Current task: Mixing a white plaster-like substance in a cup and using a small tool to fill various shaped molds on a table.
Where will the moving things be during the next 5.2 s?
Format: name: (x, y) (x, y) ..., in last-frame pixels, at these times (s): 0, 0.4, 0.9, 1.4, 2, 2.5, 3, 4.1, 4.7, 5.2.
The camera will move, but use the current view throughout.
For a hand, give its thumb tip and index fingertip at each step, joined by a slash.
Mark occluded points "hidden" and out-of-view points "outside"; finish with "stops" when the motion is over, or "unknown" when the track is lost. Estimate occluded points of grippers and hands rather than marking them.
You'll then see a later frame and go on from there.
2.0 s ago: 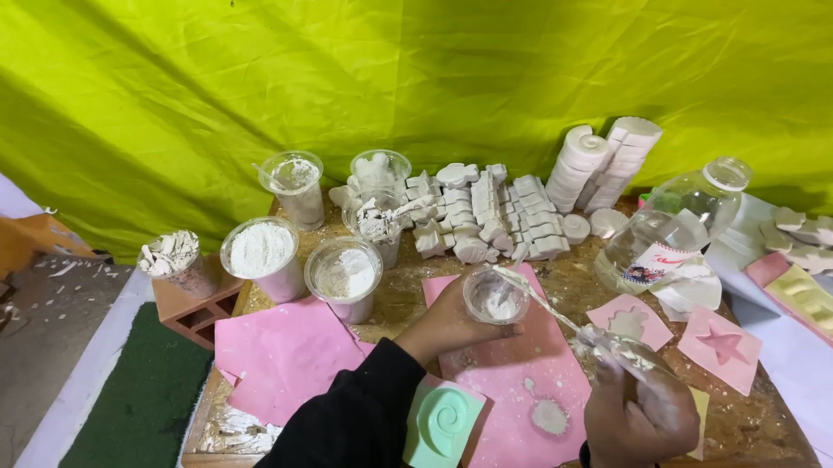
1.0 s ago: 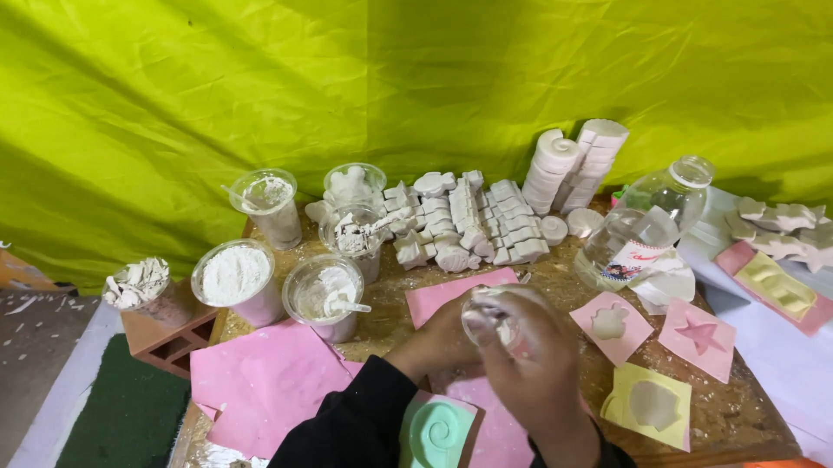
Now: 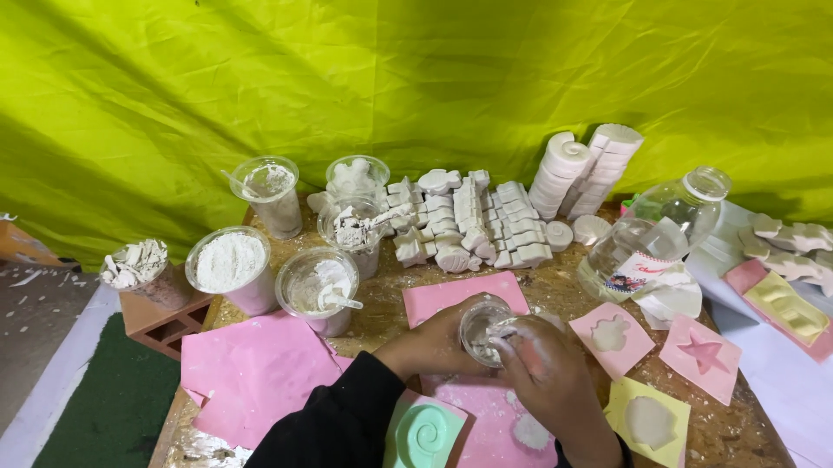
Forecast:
clear plastic stirring spoon: (501, 338) (508, 327) (521, 324) (518, 340) (508, 341) (504, 337) (528, 329) (515, 335) (500, 331) (501, 334)
right hand: (502, 347)/(504, 324) (516, 342)/(523, 326) (525, 330)/(536, 322) (528, 352)/(538, 331) (512, 349)/(515, 327) (509, 346)/(514, 327) (549, 334)/(573, 318) (520, 348)/(531, 330) (508, 346)/(506, 334) (507, 347)/(512, 336)

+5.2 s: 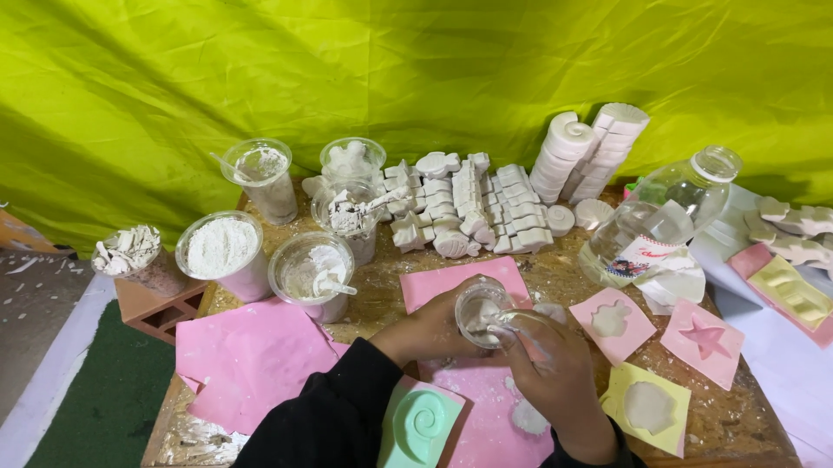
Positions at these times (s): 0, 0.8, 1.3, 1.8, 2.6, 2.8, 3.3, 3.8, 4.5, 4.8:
left hand: (496, 354)/(507, 297) (498, 359)/(511, 307) (494, 361)/(503, 317) (491, 358)/(508, 319) (493, 363)/(499, 316) (493, 363)/(503, 314) (496, 365)/(502, 316) (496, 361)/(506, 327) (497, 367)/(505, 319) (493, 363)/(506, 310)
right hand: (507, 333)/(513, 322) (507, 330)/(511, 315) (500, 332)/(506, 316) (498, 338)/(502, 312) (498, 330)/(501, 317) (500, 330)/(505, 311) (505, 330)/(514, 315) (494, 339)/(502, 313) (501, 335)/(515, 308) (524, 328)/(541, 306)

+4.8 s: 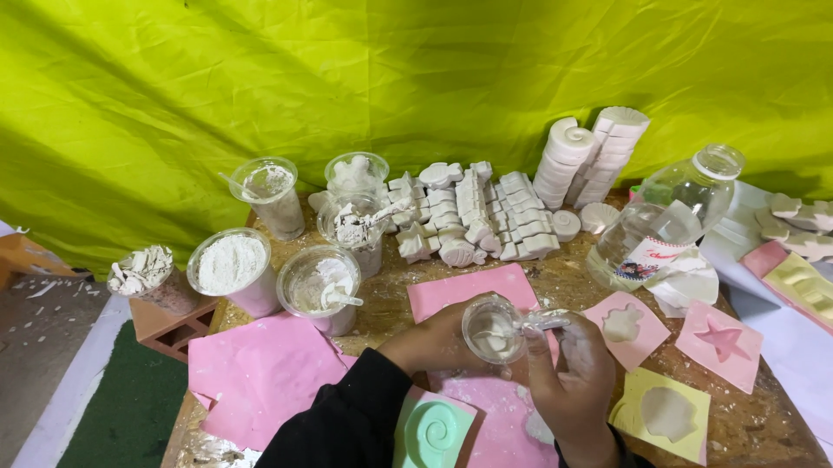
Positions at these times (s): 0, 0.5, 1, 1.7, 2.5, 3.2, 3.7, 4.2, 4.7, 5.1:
clear plastic stirring spoon: (525, 326) (510, 329) (502, 333) (497, 333) (528, 325) (504, 333) (515, 332) (543, 329) (514, 332) (534, 325)
left hand: (502, 373)/(513, 318) (504, 373)/(510, 330) (506, 370)/(511, 328) (504, 369)/(509, 333) (515, 373)/(530, 316) (510, 370)/(523, 319) (513, 377)/(524, 322) (512, 376)/(522, 319) (510, 375)/(522, 320) (510, 374)/(521, 313)
right hand: (531, 336)/(548, 312) (511, 343)/(519, 331) (501, 350)/(512, 326) (494, 350)/(502, 327) (527, 334)/(545, 321) (500, 347)/(510, 335) (512, 338)/(521, 337) (576, 329)/(608, 326) (513, 344)/(524, 334) (550, 319)/(584, 309)

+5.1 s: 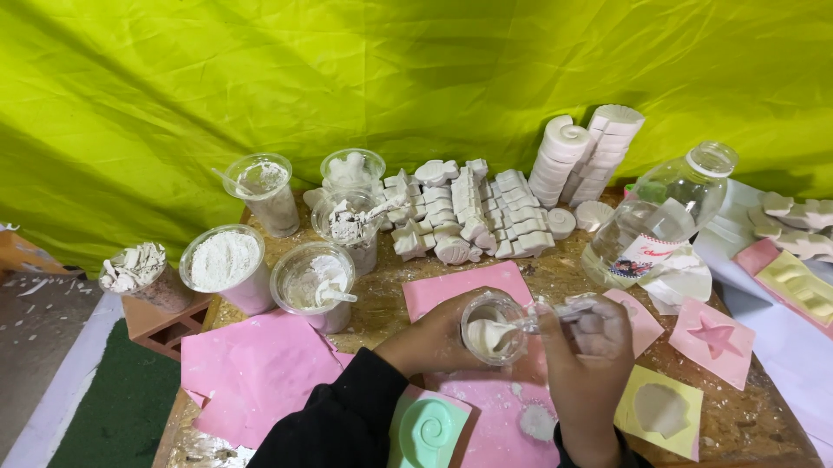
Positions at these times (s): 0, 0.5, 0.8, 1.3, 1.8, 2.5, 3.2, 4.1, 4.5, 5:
clear plastic stirring spoon: (530, 321) (540, 309) (542, 317) (516, 338) (507, 328) (508, 323) (536, 318) (512, 327) (512, 331) (531, 322)
right hand: (545, 314)/(579, 304) (582, 298)/(609, 298) (573, 324)/(617, 321) (521, 349)/(533, 326) (501, 339)/(515, 332) (506, 336)/(519, 327) (563, 310)/(593, 304) (514, 334)/(527, 324) (509, 343)/(524, 326) (556, 315)/(576, 308)

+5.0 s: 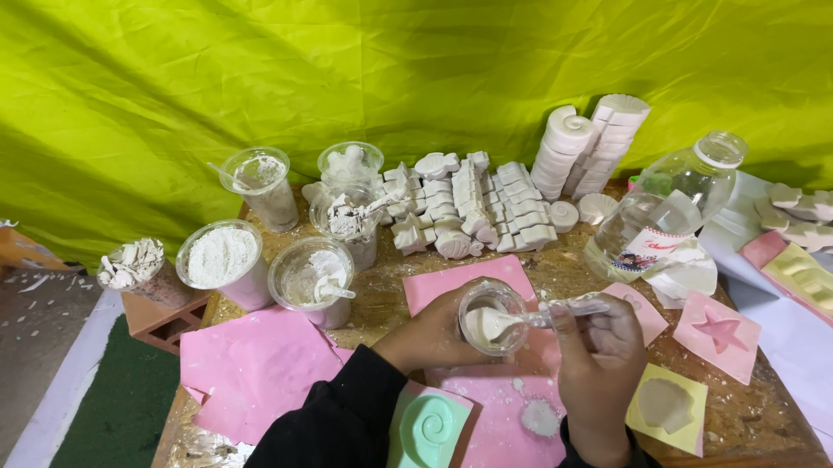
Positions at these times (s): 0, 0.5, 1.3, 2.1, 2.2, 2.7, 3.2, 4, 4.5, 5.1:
clear plastic mixing cup: (493, 319) (492, 316) (494, 322) (495, 323) (495, 321) (487, 297) (485, 283) (480, 273) (463, 267) (437, 257)
powder-coated plastic spoon: (335, 290) (335, 290) (335, 290) (335, 290) (335, 290) (335, 290) (334, 287) (341, 276) (387, 245) (520, 256)
clear plastic stirring spoon: (532, 317) (522, 328) (508, 331) (512, 322) (513, 322) (500, 311) hidden hidden hidden hidden
left hand: (505, 355)/(511, 303) (505, 348)/(515, 303) (507, 359)/(518, 308) (508, 358)/(518, 308) (510, 353)/(519, 309) (504, 335)/(505, 281) (404, 318)/(390, 297) (420, 296)/(413, 285) (472, 276)/(469, 261) (475, 276)/(446, 227)
right hand: (558, 310)/(578, 303) (526, 337)/(540, 327) (503, 343)/(514, 329) (512, 332)/(524, 322) (510, 335)/(523, 325) (492, 325)/(526, 288) (343, 295)/(338, 288) (363, 266)/(361, 270) (438, 253)/(434, 247) (571, 277)/(570, 270)

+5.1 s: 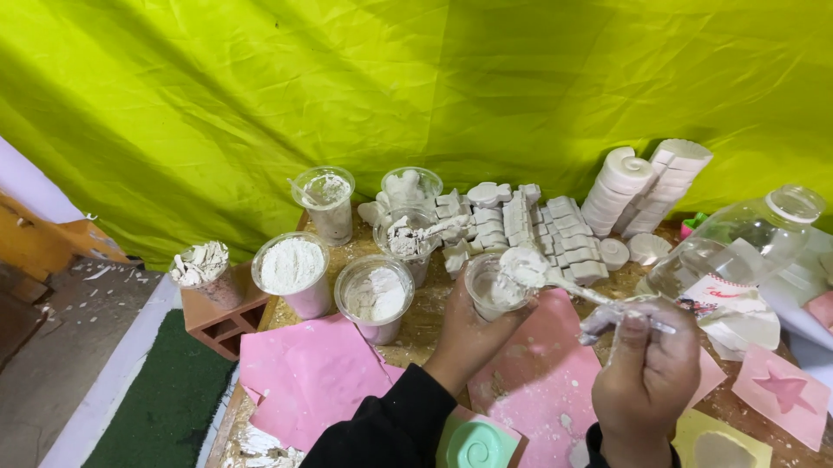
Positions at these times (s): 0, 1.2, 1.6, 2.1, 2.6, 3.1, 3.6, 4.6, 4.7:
clear plastic mixing cup: (495, 285) (528, 319) (547, 351) (542, 350) (545, 351) (543, 354) stops
powder-coated plastic spoon: (579, 291) (384, 313) stops
clear plastic stirring spoon: hidden (550, 334) (557, 347) (552, 341) (558, 343) (551, 354) stops
left hand: (533, 307)/(504, 256) (559, 351)/(545, 301) (562, 394)/(571, 330) (558, 391)/(567, 338) (567, 395)/(568, 336) (563, 393)/(566, 344) (560, 396)/(566, 344) stops
right hand: (636, 317)/(634, 309) (544, 382)/(587, 316) (562, 345)/(554, 320) (566, 353)/(558, 337) (563, 343)/(570, 328) (560, 359)/(558, 344) (562, 363)/(554, 350) (560, 361)/(559, 346) (560, 358)/(559, 344)

